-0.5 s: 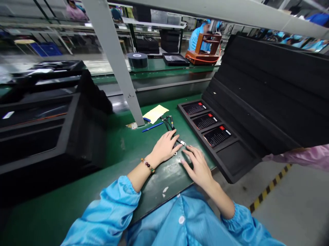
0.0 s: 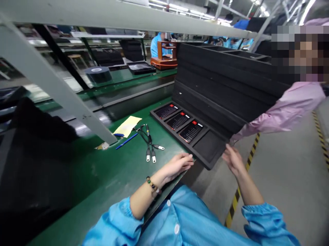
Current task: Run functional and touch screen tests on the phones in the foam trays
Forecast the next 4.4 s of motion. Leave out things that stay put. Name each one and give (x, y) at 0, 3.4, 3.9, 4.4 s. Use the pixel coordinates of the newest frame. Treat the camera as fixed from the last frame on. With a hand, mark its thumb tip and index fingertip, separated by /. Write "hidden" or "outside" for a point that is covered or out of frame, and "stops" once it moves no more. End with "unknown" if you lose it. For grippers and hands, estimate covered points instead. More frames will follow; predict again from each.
black foam tray with three phones: (191, 131) hidden hidden (180, 146)
tall stack of black foam trays: (224, 89) (178, 77) stops
right hand: (230, 140)/(230, 140) (167, 121)/(171, 117) (165, 118)/(163, 117) (225, 129)/(209, 129)

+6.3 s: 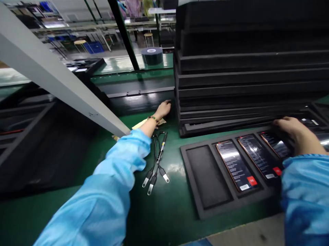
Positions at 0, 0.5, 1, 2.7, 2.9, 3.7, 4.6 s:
tall stack of black foam trays: (247, 72) (261, 78) (262, 88) (215, 106) stops
left hand: (176, 109)/(172, 106) (179, 109)/(176, 106) (175, 119)/(177, 116) outside unknown
right hand: (270, 118)/(274, 120) (277, 108)/(283, 106) (283, 157)/(297, 149) outside/(49, 203) unknown

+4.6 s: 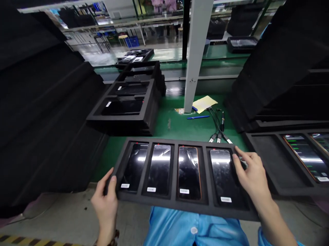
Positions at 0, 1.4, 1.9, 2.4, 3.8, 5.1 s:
bunch of black adapter cables: (218, 126) (218, 126) (218, 126) (218, 126) (218, 126) (219, 106)
black foam tray with four phones: (175, 174) (173, 151) stops
short stack of foam trays holding phones: (130, 101) (128, 103) (131, 95) (138, 90) (139, 87) (139, 87)
left hand: (113, 176)/(111, 170) (119, 132)/(113, 132) (129, 123)/(121, 122) (130, 118)/(123, 117) (146, 142)/(142, 132) (169, 139)/(169, 131)

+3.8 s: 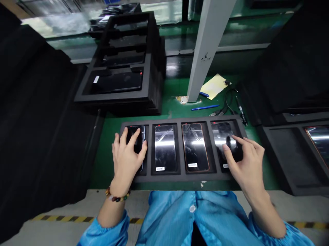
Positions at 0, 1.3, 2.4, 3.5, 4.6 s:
bunch of black adapter cables: (230, 104) (231, 91) (229, 103) stops
left hand: (144, 142)/(138, 130) (171, 138)/(171, 128) (171, 139)/(170, 128) (144, 157)/(145, 147) (131, 167)/(132, 157)
right hand: (224, 148)/(231, 137) (202, 87)/(209, 84) (228, 128)/(226, 117) (210, 167)/(204, 152) (206, 162)/(201, 147)

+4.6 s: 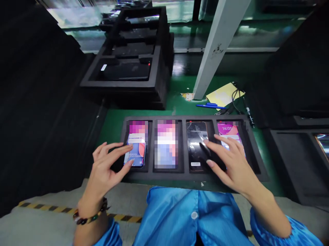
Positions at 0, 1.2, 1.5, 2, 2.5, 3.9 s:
left hand: (130, 159)/(132, 148) (152, 156)/(158, 148) (156, 155)/(161, 145) (141, 146)/(139, 135) (155, 159)/(164, 145) (154, 148)/(165, 134)
right hand: (208, 160)/(204, 144) (214, 166)/(204, 149) (229, 147)/(222, 129) (245, 155)/(238, 138) (211, 162)/(203, 148) (212, 149)/(205, 135)

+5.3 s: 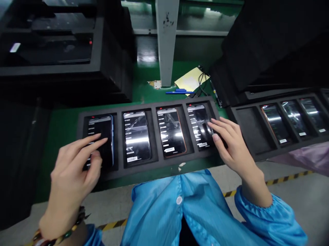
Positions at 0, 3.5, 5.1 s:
bunch of black adapter cables: (203, 85) (262, 175) (244, 99)
left hand: (101, 155)/(108, 138) (81, 160)/(90, 154) (114, 128)/(112, 123)
right hand: (215, 138)/(207, 124) (272, 168)/(255, 172) (232, 77)/(230, 88)

